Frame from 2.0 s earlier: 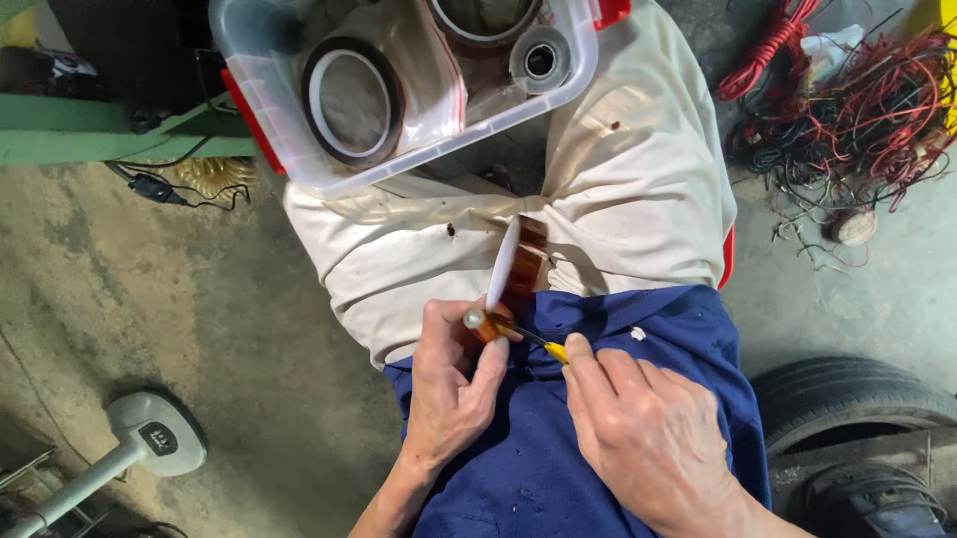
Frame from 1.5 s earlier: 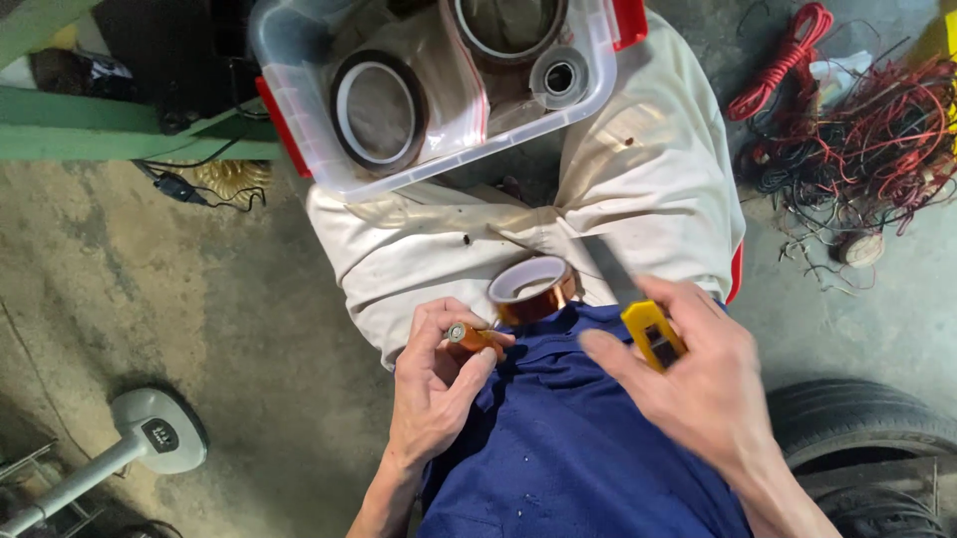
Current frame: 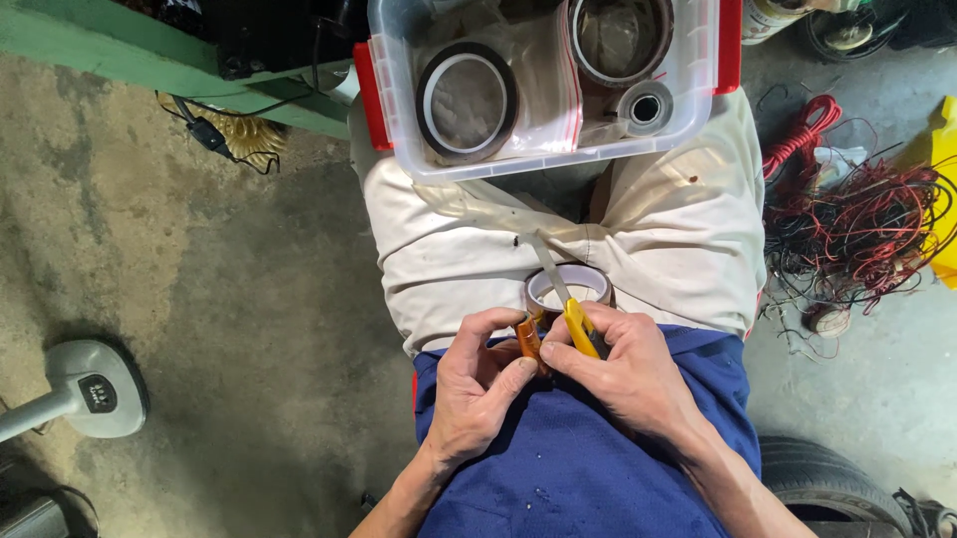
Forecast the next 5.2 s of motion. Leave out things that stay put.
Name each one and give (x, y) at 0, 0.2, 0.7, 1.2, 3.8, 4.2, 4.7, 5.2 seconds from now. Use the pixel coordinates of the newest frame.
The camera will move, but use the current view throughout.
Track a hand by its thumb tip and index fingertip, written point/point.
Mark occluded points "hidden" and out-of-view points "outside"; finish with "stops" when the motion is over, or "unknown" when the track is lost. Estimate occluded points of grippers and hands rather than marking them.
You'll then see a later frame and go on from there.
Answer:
orange battery cell: (529, 342) (529, 344) (527, 346) (528, 341) outside outside outside outside
yellow utility knife: (577, 318) (573, 325) (572, 327) (576, 322) (811, 152) outside outside hidden
left hand: (532, 362)/(521, 321) (531, 361)/(519, 317) (528, 358)/(514, 317) (526, 357)/(519, 310) outside outside outside outside
right hand: (544, 348)/(549, 362) (542, 348)/(552, 359) (554, 336)/(559, 343) (543, 354)/(538, 353) (750, 165)/(746, 142) outside outside unknown

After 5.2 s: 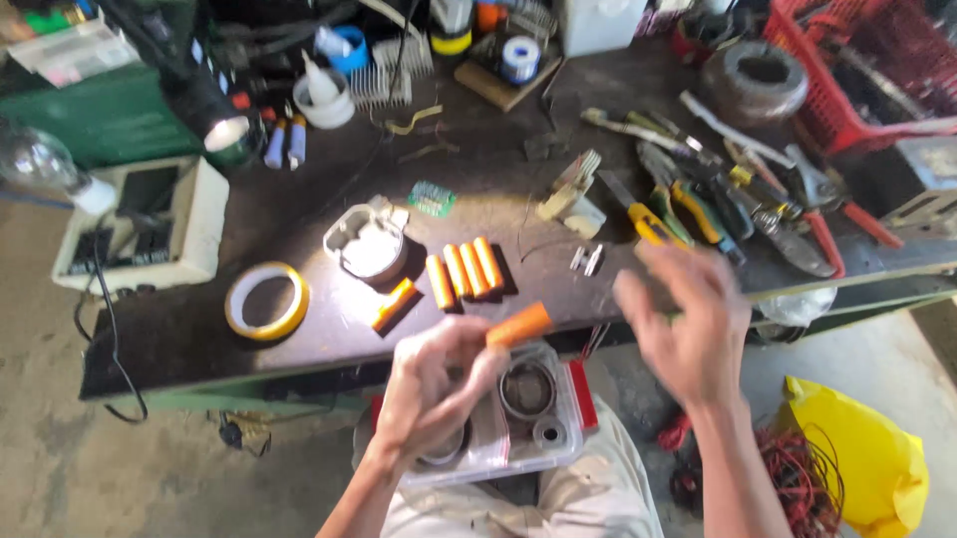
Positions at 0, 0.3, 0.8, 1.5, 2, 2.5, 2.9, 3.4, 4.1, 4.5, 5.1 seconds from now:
orange battery cell: (517, 326) (537, 502) outside outside outside outside outside outside outside outside outside
left hand: (500, 355)/(499, 342) (526, 515)/(524, 485) outside outside outside outside outside outside outside outside outside
right hand: (626, 280)/(635, 261) (539, 522)/(539, 490) outside/(519, 537) outside outside outside outside outside outside outside outside

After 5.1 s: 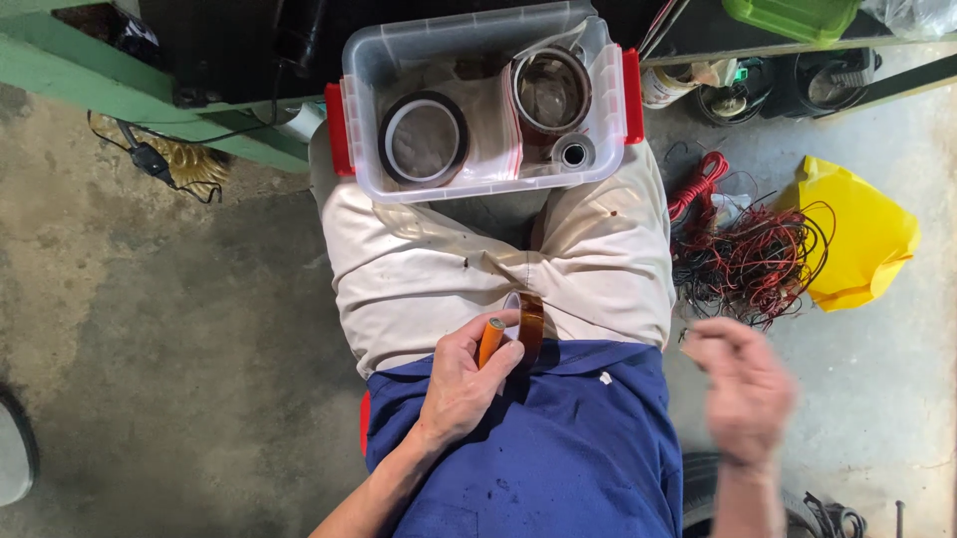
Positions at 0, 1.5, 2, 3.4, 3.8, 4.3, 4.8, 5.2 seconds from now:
orange battery cell: (489, 342) (530, 351) (504, 329) (477, 316) stops
amber tape roll with white core: (522, 326) hidden (530, 315) (502, 336) stops
left hand: (519, 344)/(526, 321) (537, 367)/(551, 336) (524, 328)/(522, 328) (479, 331)/(488, 291) (469, 332)/(484, 292) (473, 325)/(486, 297) (464, 308)/(471, 307) (464, 305)/(463, 310)
right hand: (700, 343)/(693, 327) (574, 336)/(561, 340) (548, 305)/(539, 273) (493, 334)/(497, 338) (485, 328)/(492, 339) (486, 328)/(495, 340) (478, 331)/(488, 327) (487, 321)/(489, 301)

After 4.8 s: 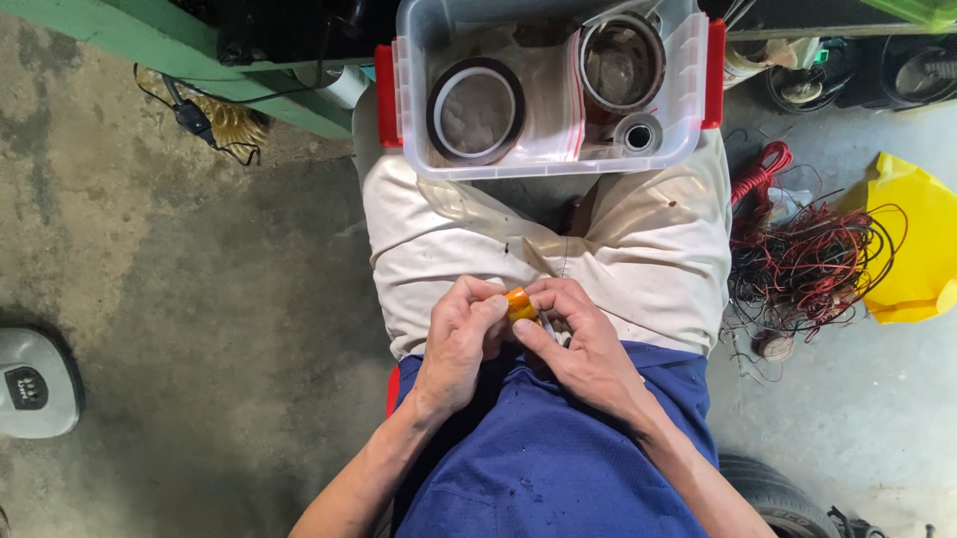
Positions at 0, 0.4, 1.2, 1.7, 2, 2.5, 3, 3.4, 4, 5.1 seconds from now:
orange battery cell: (511, 303) (509, 305) (523, 303) (516, 304) (518, 311) (521, 313) (521, 317) (526, 325) (515, 310) (532, 312)
amber tape roll with white core: (538, 329) (539, 332) (545, 330) (541, 327) (545, 339) (550, 339) (556, 336) (557, 341) (556, 337) (564, 354)
left hand: (502, 298)/(508, 297) (502, 295)/(500, 300) (519, 318)/(528, 284) (506, 305)/(518, 305) (505, 303)/(511, 329) (522, 328)/(518, 305) (512, 325)/(517, 337) (509, 318)/(507, 358) (514, 323)/(519, 298) (524, 328)/(531, 306)
right hand: (516, 324)/(525, 320) (526, 315)/(528, 292) (526, 318)/(526, 306) (531, 323)/(522, 300) (528, 324)/(516, 293) (531, 319)/(523, 301) (530, 331)/(520, 308) (531, 337)/(519, 314) (543, 373)/(533, 298) (569, 390)/(545, 316)

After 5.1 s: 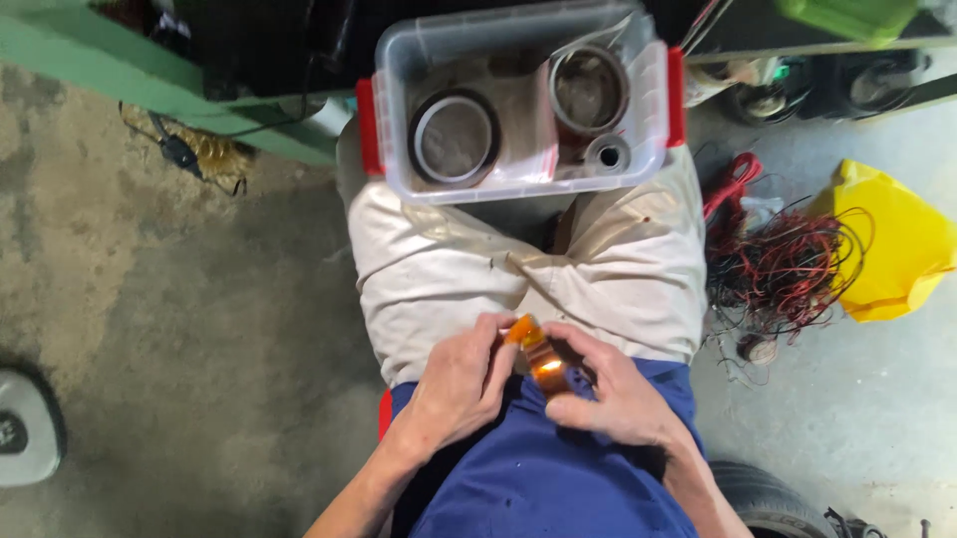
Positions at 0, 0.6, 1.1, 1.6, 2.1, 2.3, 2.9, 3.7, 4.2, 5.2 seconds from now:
orange battery cell: (517, 330) (493, 318) (523, 313) (528, 313) (542, 310) (541, 310) (547, 313) (552, 315) (551, 316) (535, 307)
yellow utility knife: hidden outside (854, 12) (733, 224) (643, 383) (646, 376) (641, 379) (643, 395) (641, 396) (665, 280)
amber tape roll with white core: (550, 369) (528, 338) (537, 346) (538, 349) (550, 341) (547, 340) (556, 336) (563, 336) stops
left hand: (509, 346)/(516, 324) (505, 329)/(508, 302) (547, 356)/(537, 299) (544, 356)/(541, 318) (553, 361)/(541, 322) (553, 358)/(541, 325) (555, 355)/(551, 333) (560, 354)/(561, 334) (560, 353)/(556, 331) (559, 333)/(576, 295)
right hand: (557, 405)/(530, 333) (547, 352)/(525, 307) unknown

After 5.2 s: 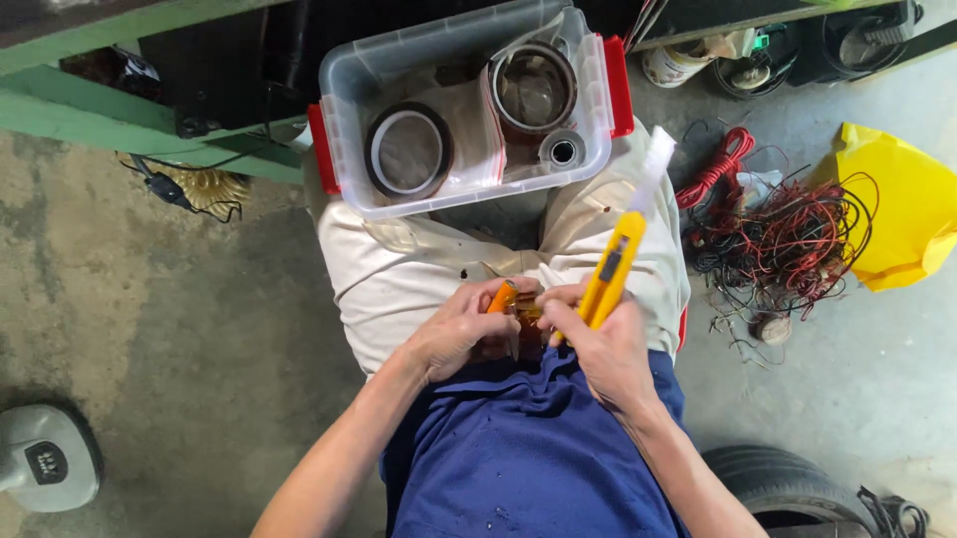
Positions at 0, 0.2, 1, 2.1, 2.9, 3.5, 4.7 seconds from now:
orange battery cell: (499, 299) (508, 299) (511, 293) (510, 313) (507, 318) (478, 313) (464, 332)
yellow utility knife: (615, 262) (592, 248) (577, 245) (567, 256) (555, 266) (599, 269) (623, 337)
left hand: (522, 323)/(541, 284) (504, 312)/(542, 279) (508, 298)/(524, 286) (511, 305)/(514, 293) (510, 300)/(523, 291) (486, 314)/(499, 315) (501, 367)/(466, 289)
right hand: (543, 304)/(556, 303) (534, 301)/(568, 291) (528, 297)/(528, 302) (507, 297)/(522, 289) (507, 313)/(517, 294) (549, 301)/(560, 300) (545, 356)/(587, 364)

